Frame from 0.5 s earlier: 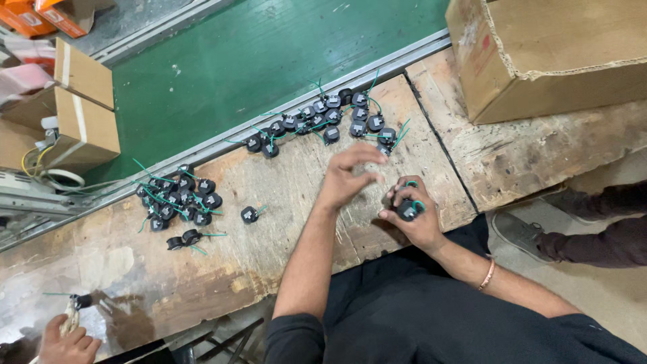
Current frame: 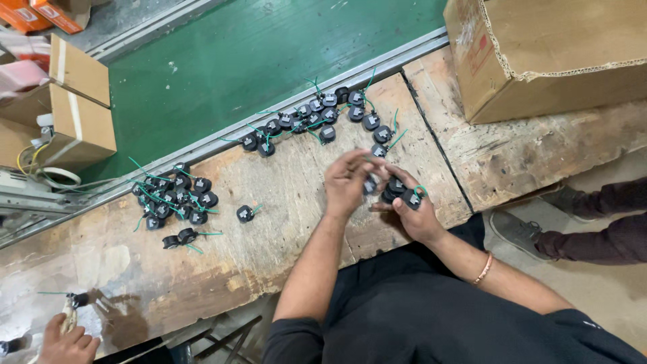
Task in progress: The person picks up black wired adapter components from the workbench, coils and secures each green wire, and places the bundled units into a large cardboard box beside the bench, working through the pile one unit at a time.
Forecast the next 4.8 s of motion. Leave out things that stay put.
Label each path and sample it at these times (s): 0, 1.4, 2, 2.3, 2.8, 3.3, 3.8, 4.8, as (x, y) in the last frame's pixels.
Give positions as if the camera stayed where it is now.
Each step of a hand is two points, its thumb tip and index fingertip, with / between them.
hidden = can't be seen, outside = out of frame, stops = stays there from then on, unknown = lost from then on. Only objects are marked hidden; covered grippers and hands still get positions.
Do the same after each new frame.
bunch of black adapters with coiled green wires: (402, 194) (561, 29) stops
black adapter with green wire: (370, 185) (372, 174) (408, 188) (399, 191) (405, 189) (404, 189) (416, 177) (399, 195)
black adapter with green wire: (382, 133) (382, 133) (382, 133) (382, 133) (381, 171) hidden hidden hidden
left hand: (371, 164)/(370, 152) (375, 184)/(378, 167) (394, 174)/(396, 170) (404, 169)/(390, 162) (387, 167)/(382, 140) (412, 184)/(395, 168) (383, 147)/(379, 140) (396, 181)/(403, 172)
right hand: (395, 202)/(389, 171) (398, 197)/(403, 163) (396, 196)/(395, 185) (386, 201)/(391, 185) (390, 196)/(407, 158) (393, 192)/(395, 169) (403, 187)/(414, 153) (385, 202)/(384, 176)

